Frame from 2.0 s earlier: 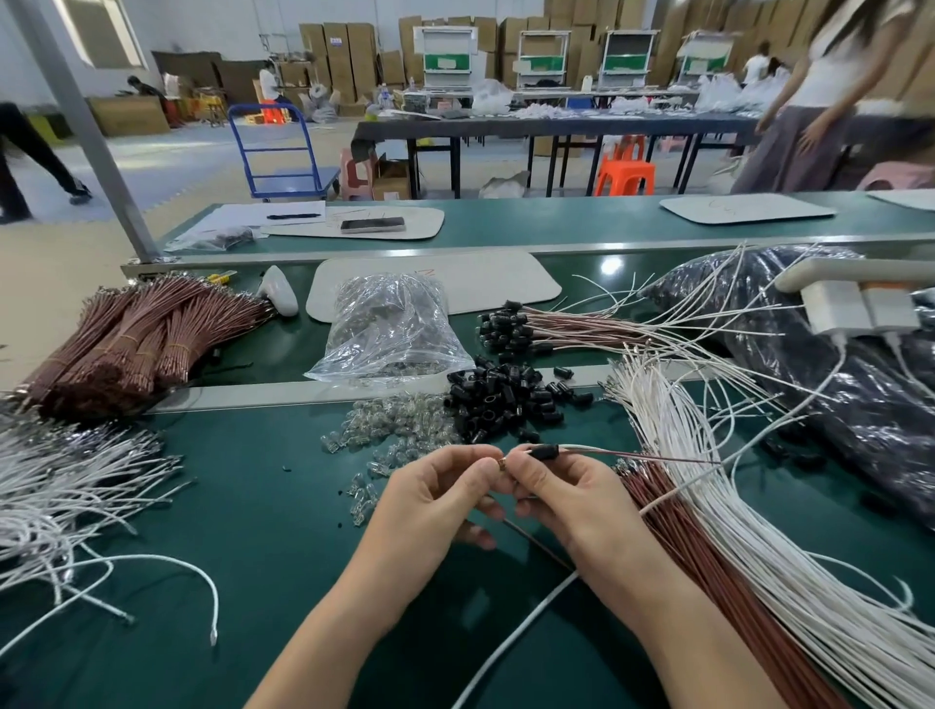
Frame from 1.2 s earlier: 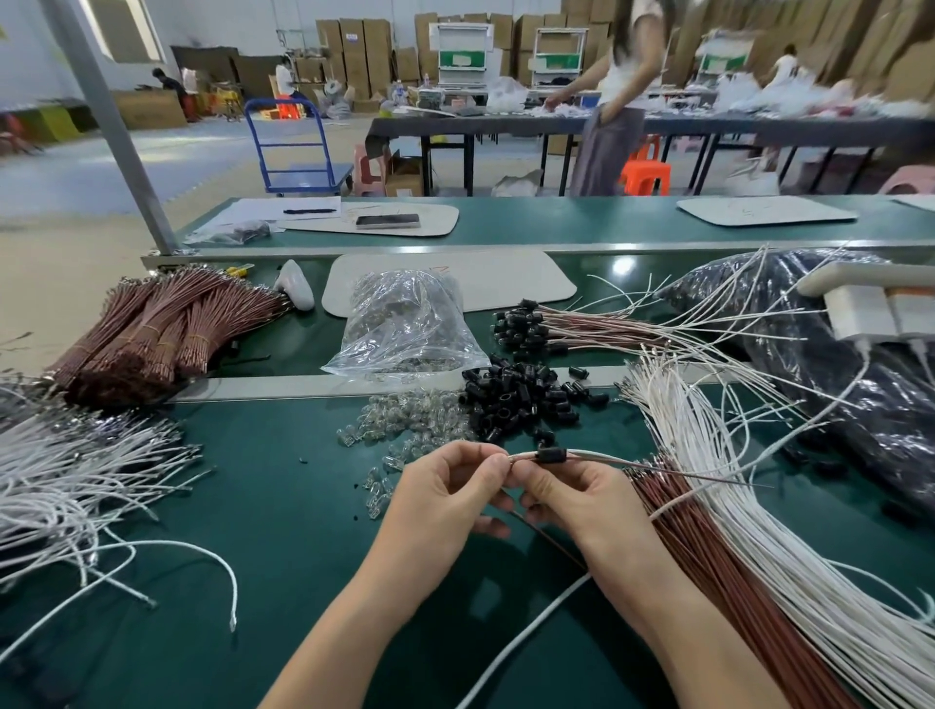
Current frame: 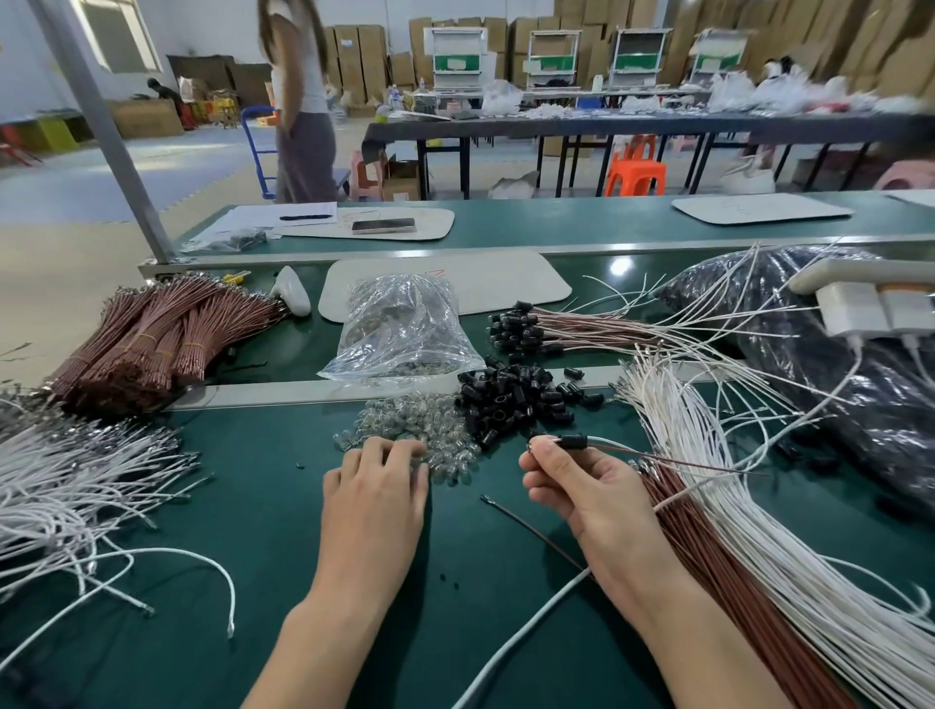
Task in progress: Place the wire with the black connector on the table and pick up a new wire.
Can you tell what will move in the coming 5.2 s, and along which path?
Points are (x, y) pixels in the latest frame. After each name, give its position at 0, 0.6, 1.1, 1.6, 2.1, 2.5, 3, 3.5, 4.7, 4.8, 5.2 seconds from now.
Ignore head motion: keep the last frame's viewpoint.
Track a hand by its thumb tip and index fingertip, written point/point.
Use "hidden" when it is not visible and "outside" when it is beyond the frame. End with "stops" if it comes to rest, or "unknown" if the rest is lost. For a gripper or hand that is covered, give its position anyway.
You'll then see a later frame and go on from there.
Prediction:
brown and white wire pair with black connector: (611, 446) (606, 447) (599, 447) (599, 446) (598, 446) (597, 447) (595, 447) (593, 449) (583, 454) stops
small clear plastic insert: hidden hidden (510, 444) (512, 449) (513, 451) (512, 454) (509, 453) (508, 454) (504, 464) stops
left hand: (423, 467)/(422, 451) (464, 435)/(477, 420) (498, 453)/(503, 436) (504, 458)/(512, 452) (503, 459)/(513, 455) (501, 458)/(513, 454) (500, 458)/(507, 448) (500, 461)/(508, 450) (504, 475)/(507, 461) (507, 475)/(509, 458) (508, 472)/(505, 449)
right hand: (540, 442)/(524, 447) (535, 443)/(520, 446) (534, 446)/(514, 443) (529, 439)/(511, 446) (530, 448)/(511, 450) (531, 449)/(512, 451) (526, 448)/(507, 452) (520, 449)/(499, 453) (519, 454)/(499, 468) stops

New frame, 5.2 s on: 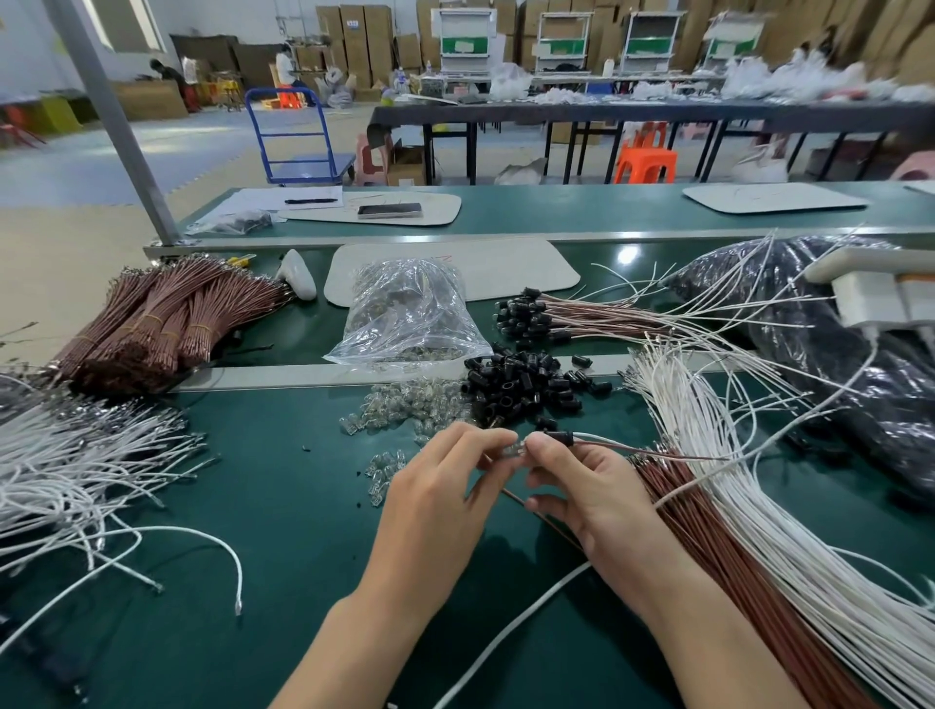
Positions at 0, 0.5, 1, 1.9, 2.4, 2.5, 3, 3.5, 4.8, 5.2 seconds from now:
brown and white wire pair with black connector: (595, 440) (593, 440) (594, 440) (593, 431) (587, 433) (586, 433) (579, 439) (583, 438) (565, 450) (559, 454)
left hand: (516, 457)/(513, 435) (515, 460)/(512, 449) (516, 462)/(510, 442) (507, 454)/(503, 443) (514, 457)/(510, 446) (513, 458)/(511, 444) (505, 462)/(509, 444) (514, 452)/(500, 417) (504, 435)/(479, 482) (494, 429)/(466, 490)
right hand: (531, 435)/(512, 450) (526, 436)/(507, 451) (526, 437)/(507, 449) (553, 413)/(521, 436) (545, 418)/(504, 430) (542, 420)/(503, 431) (526, 422)/(496, 449) (535, 433)/(514, 437) (523, 440)/(498, 440) (523, 446)/(496, 445)

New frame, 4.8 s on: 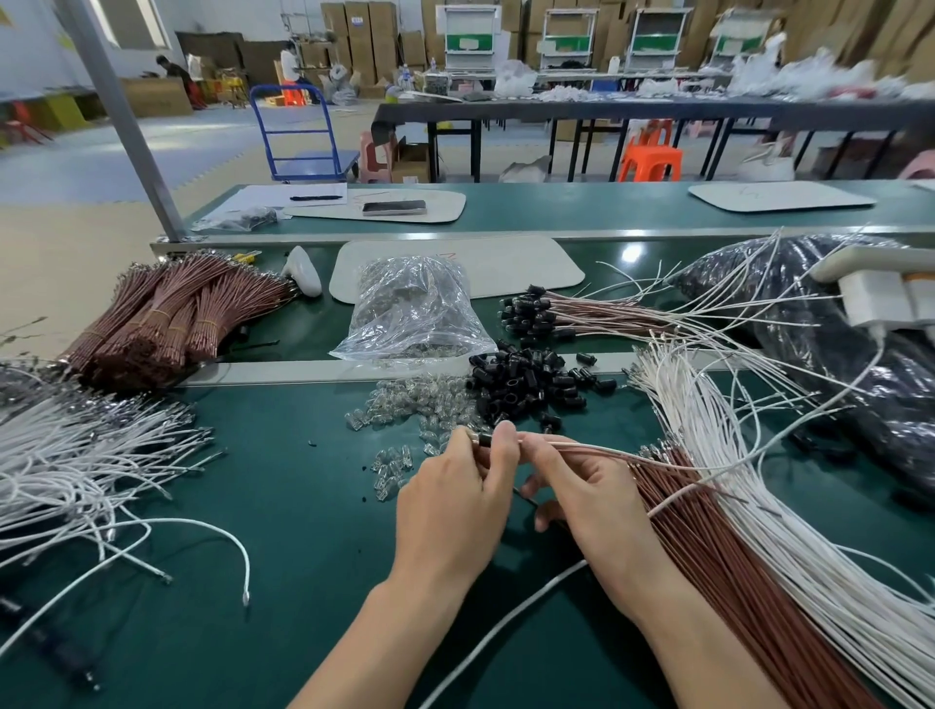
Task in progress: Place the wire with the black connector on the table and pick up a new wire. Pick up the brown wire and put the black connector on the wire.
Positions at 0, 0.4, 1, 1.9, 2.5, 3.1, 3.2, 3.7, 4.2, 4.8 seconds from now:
brown and white wire pair with black connector: (570, 446) (563, 450) (577, 454) (569, 450) (570, 449) (567, 443) (567, 444) (554, 449) (493, 409) (612, 203)
left hand: (510, 431)/(484, 477) (499, 425)/(471, 485) (482, 420)/(477, 479) (498, 425)/(497, 488) (511, 443)/(504, 493) (502, 433)/(504, 421) (497, 430)/(498, 427) (479, 427)/(473, 458) (374, 388)/(396, 421) (503, 254)/(503, 250)
right hand: (528, 436)/(503, 435) (528, 442)/(501, 441) (521, 446)/(497, 443) (508, 431)/(475, 413) (499, 444)/(472, 435) (513, 420)/(476, 428) (506, 424)/(474, 428) (497, 430)/(464, 430) (540, 420)/(524, 399) (703, 165)/(701, 146)

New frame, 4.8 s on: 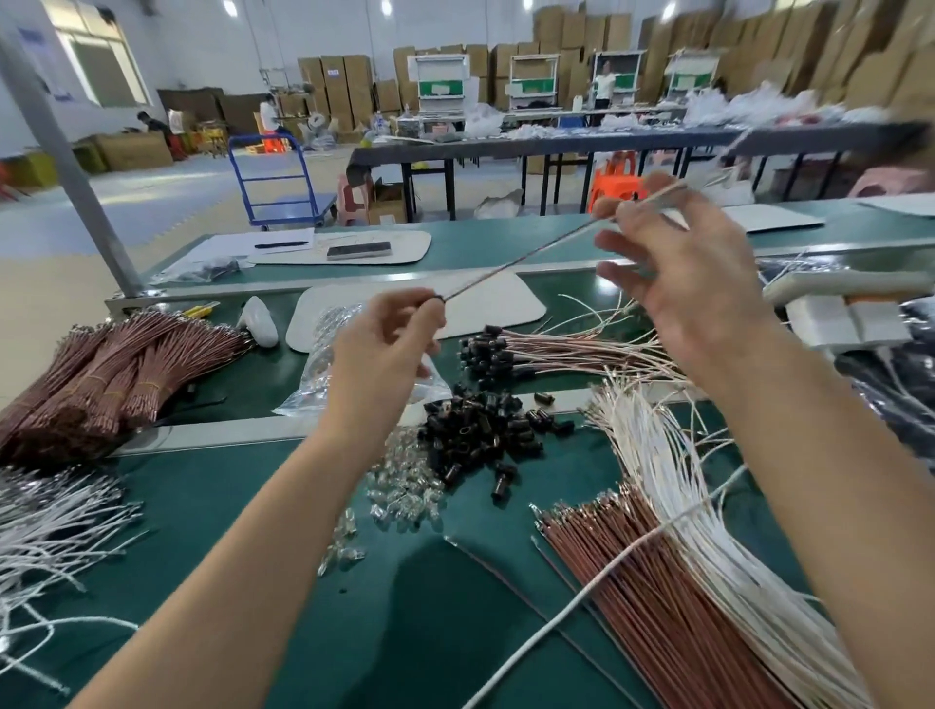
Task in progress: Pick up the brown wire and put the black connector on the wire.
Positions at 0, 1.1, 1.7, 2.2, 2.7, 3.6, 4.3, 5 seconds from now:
single brown wire: (538, 610) (592, 668) (348, 447) (451, 473) (445, 484) (467, 479) (489, 460) (762, 445)
black connector: hidden hidden (513, 485) (544, 437) (534, 442) (449, 492) (433, 504) (715, 444)
left hand: (435, 306)/(437, 301) (519, 596)/(519, 578) (308, 480)/(322, 469) (375, 514)/(383, 505) (371, 514)/(383, 506) (386, 514)/(404, 498) (408, 524)/(419, 520) (604, 427)/(584, 466)
right hand: (624, 210)/(623, 191) (567, 446)/(554, 395) (487, 471)/(498, 459) (554, 442)/(546, 421) (544, 446)/(537, 423) (454, 500)/(445, 472) (435, 506)/(422, 477) (727, 451)/(733, 427)

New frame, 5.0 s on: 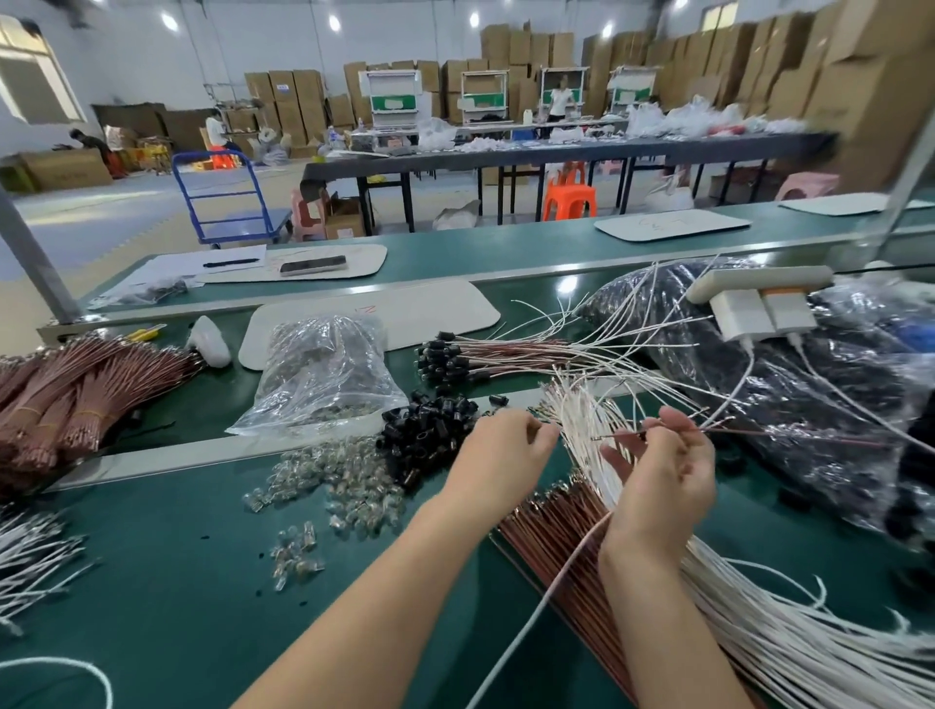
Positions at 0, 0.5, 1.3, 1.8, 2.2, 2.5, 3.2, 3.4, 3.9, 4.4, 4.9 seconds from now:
single brown wire: (684, 427) (683, 423) (567, 412) (567, 427) (547, 424) (531, 428) (508, 440) (507, 438) (503, 440) (498, 442) (511, 446)
black connector: (647, 430) (639, 424) (523, 440) (527, 446) (521, 434) (512, 442) (492, 459) (487, 461) (480, 463) (482, 466) hidden
single white wire: hidden (566, 396) (267, 507) (285, 518) (303, 522) (297, 545) (278, 545) (278, 548) (275, 565) (272, 570) (268, 569)
left hand: (550, 423)/(535, 461) (556, 385)/(563, 407) (226, 498)/(250, 536) (458, 467)/(449, 456) (436, 475)/(439, 478) (428, 517)/(426, 515) (408, 510)/(409, 516) (406, 513)/(407, 521) (434, 519)/(433, 513) (418, 513)/(421, 518) (411, 509)/(417, 510)
right hand: (658, 435)/(661, 413) (647, 422)/(653, 404) (520, 443)/(513, 422) (527, 436)/(520, 426) (528, 435)/(521, 408) (516, 440)/(506, 411) (494, 453)/(479, 427) (482, 455)/(478, 429) (457, 465)/(471, 444) (457, 464)/(465, 440) (461, 470)/(480, 463)

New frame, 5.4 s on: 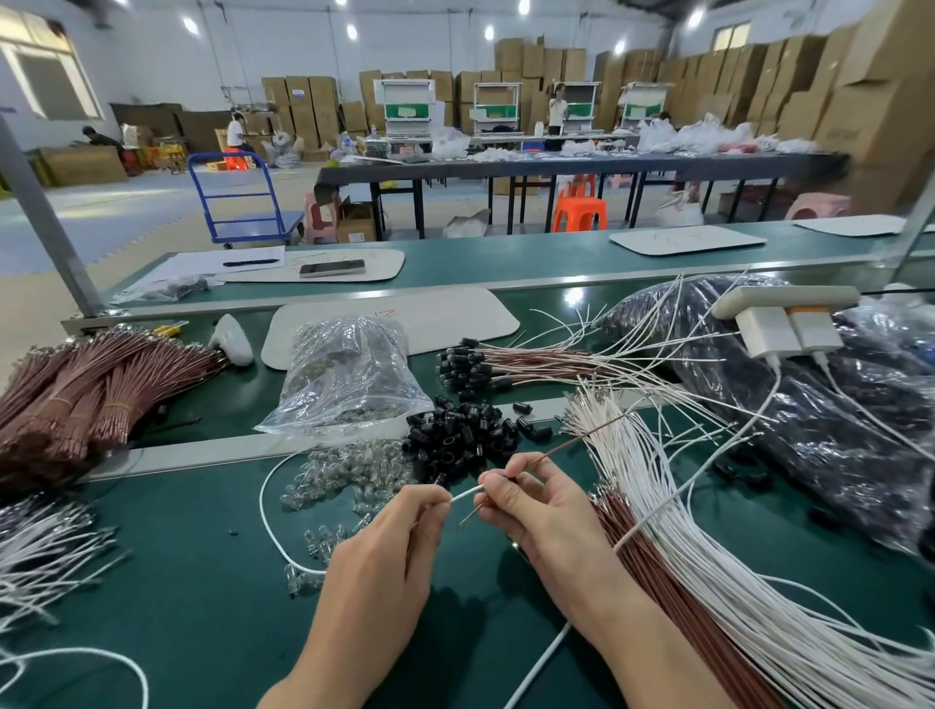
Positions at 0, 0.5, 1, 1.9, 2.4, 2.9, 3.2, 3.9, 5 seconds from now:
single brown wire: (538, 462) (531, 461) (527, 460) (563, 444) (537, 449) (512, 456) (512, 458) (506, 461) (501, 459)
black connector: hidden hidden (503, 482) (510, 470) (513, 464) (500, 472) (504, 474) (496, 477) (492, 477)
left hand: (445, 518)/(452, 515) (427, 508)/(434, 507) (430, 507)/(436, 509) (445, 523)/(440, 524) (454, 523)/(458, 521) (463, 524)/(465, 526) (457, 526)/(458, 525) (456, 524)/(456, 526) (452, 528)/(448, 530)
right hand: (483, 483)/(503, 475) (467, 491)/(479, 482) (477, 478)/(481, 466) (518, 456)/(526, 436) (518, 456)/(509, 424) (505, 464)/(484, 446) (506, 465)/(486, 447) (499, 469)/(477, 453) (493, 470)/(475, 452)

